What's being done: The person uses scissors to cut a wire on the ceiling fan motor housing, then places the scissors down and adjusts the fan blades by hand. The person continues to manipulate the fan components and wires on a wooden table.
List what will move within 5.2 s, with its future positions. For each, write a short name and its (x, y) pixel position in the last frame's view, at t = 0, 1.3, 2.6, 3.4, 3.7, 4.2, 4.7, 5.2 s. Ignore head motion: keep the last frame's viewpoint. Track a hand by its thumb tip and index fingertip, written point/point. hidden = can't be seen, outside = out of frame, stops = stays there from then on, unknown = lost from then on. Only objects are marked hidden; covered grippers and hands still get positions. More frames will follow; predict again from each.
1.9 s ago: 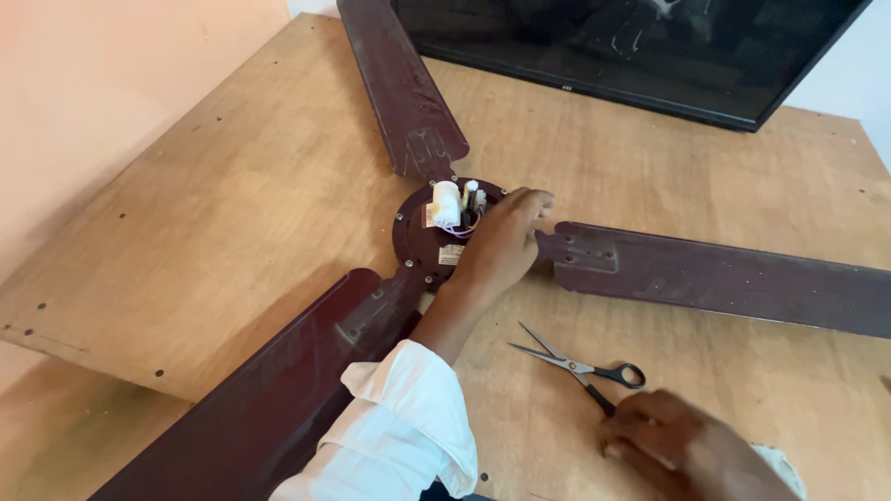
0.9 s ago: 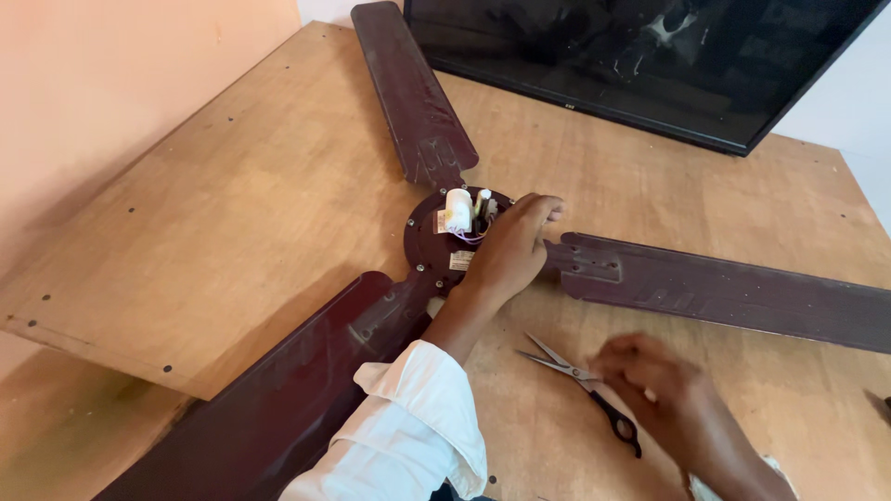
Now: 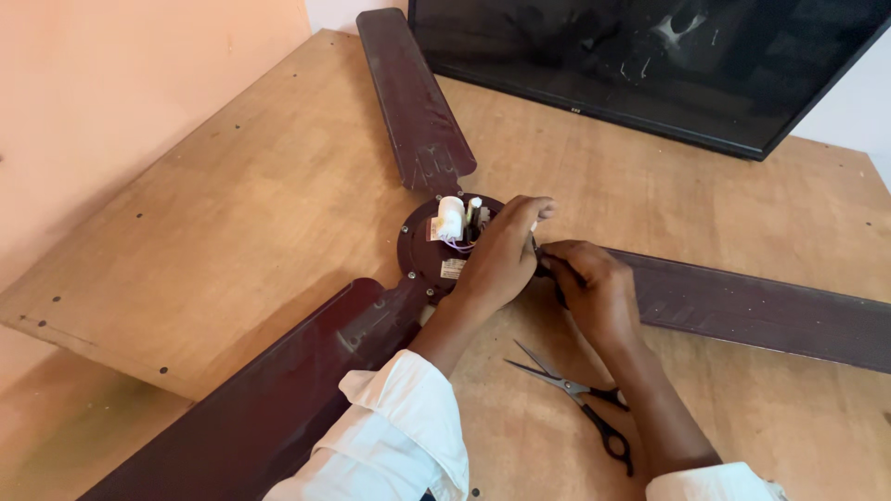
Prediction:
left hand: (521, 241)/(550, 205) (515, 250)/(552, 207) (519, 253)/(556, 211) (520, 248)/(555, 209) (519, 239)/(553, 204) (532, 219)/(552, 199) (527, 197)/(546, 188) (533, 200)/(549, 191)
right hand: (555, 261)/(549, 247) (551, 275)/(536, 258) (539, 271)/(541, 258) (539, 279)/(542, 265) (539, 275)/(540, 262) (535, 273)/(541, 260) stops

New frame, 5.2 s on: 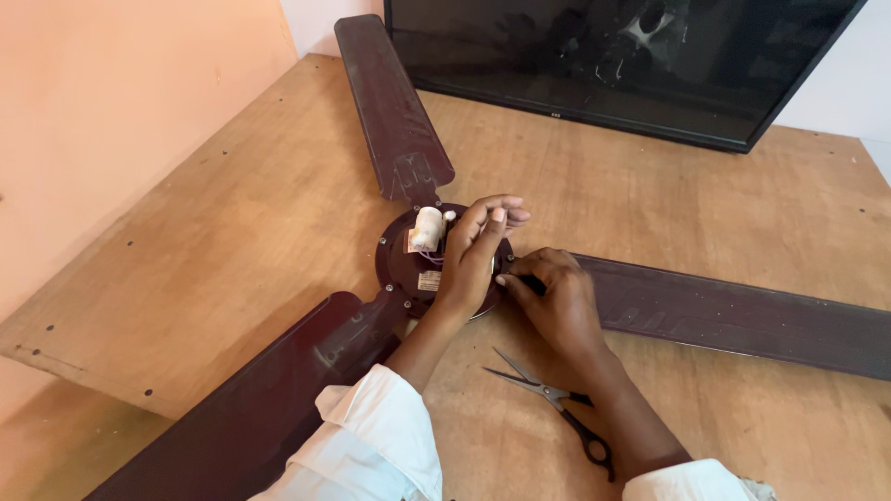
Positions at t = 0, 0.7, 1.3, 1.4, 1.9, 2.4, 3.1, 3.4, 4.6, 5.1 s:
left hand: (500, 211)/(518, 200) (495, 207)/(517, 199) (487, 205)/(516, 199) stops

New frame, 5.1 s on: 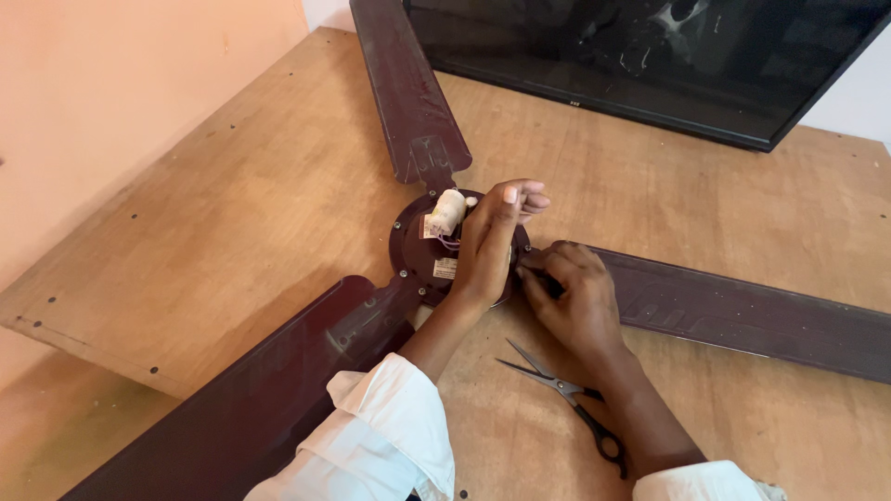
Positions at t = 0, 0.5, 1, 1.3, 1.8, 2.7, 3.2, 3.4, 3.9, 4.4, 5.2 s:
black-handled scissors: (567, 388) (567, 388) (567, 388) (567, 388) (567, 388) (567, 388) (567, 388) (567, 388) (557, 381) (587, 400) (600, 236)
left hand: (508, 192)/(540, 186) (534, 204)/(549, 202) (530, 203)/(547, 202) (530, 203)/(547, 202) (535, 209)/(547, 206) (511, 264)/(541, 241) (569, 276)/(570, 261) (555, 262)/(558, 250) (501, 257)/(531, 229) (504, 267)/(537, 242) (501, 266)/(538, 239)
right hand: (526, 274)/(529, 262) (528, 273)/(533, 260) (529, 273)/(535, 262) (526, 278)/(529, 263) (532, 266)/(539, 261) (607, 154)/(584, 163) (871, 91)/(730, 117) outside/(842, 88) (562, 455)/(564, 376) (617, 462)/(606, 409) (649, 219)/(652, 181)

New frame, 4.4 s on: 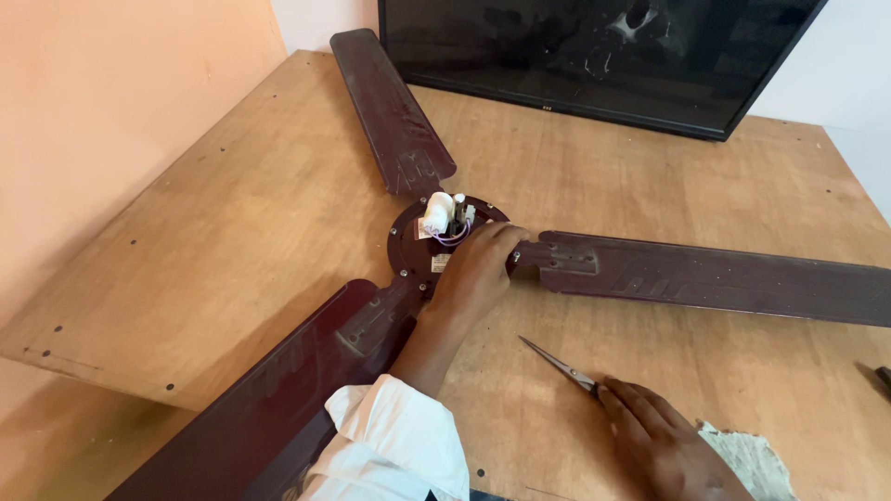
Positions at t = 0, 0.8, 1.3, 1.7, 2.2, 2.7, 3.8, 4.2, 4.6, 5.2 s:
black-handled scissors: (585, 381) (583, 221) (531, 200) (540, 201) (536, 204) (534, 201) (529, 203) (528, 201) (527, 197) (534, 193)
left hand: (497, 260)/(526, 235) (494, 260)/(526, 232) (515, 241)/(528, 224) (517, 243)/(525, 225) (517, 243)/(525, 225) (520, 241)/(524, 230) (523, 240)/(521, 231) (514, 243)/(521, 229) (509, 247)/(523, 222) (517, 244)/(524, 224)
right hand: (616, 437)/(603, 388) (626, 203)/(626, 168) (554, 184)/(535, 164) (558, 181)/(545, 158) (555, 181)/(538, 158) (554, 181)/(534, 161) (536, 178)/(527, 171) (531, 178)/(522, 154) (552, 176)/(531, 151) (543, 177)/(538, 151)

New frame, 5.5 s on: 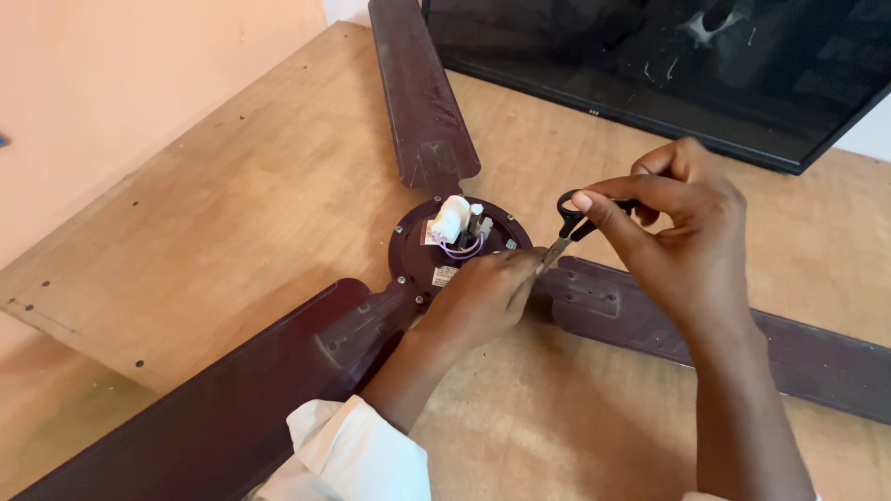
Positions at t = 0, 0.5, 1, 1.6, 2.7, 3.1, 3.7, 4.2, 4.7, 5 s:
left hand: (530, 276)/(548, 256) (516, 283)/(548, 257) (518, 282)/(552, 253) (514, 283)/(548, 260) (519, 277)/(550, 250) stops
right hand: (577, 199)/(590, 183) (571, 256)/(561, 206) (564, 213)/(579, 174) (574, 236)/(569, 182) (561, 217)/(568, 179) (566, 226)/(559, 186) (578, 200)/(587, 185) (565, 232)/(561, 194) (579, 204)/(603, 175) (575, 230)/(567, 184)

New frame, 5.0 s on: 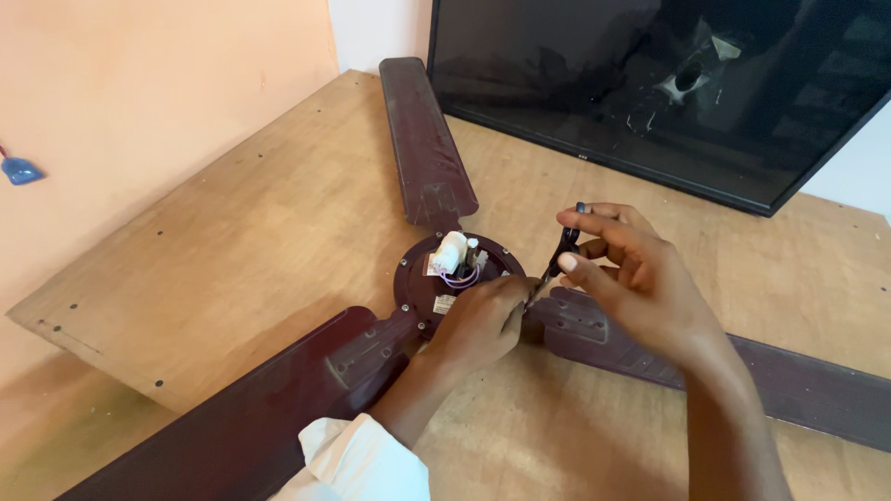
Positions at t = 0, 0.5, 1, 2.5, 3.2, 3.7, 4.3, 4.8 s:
right hand: (566, 264)/(559, 224) (556, 241)/(566, 220) (548, 277)/(554, 218) (560, 253)/(563, 226) (555, 245)/(571, 218) (542, 266)/(541, 229) (557, 248)/(569, 212) (553, 261)/(558, 235)

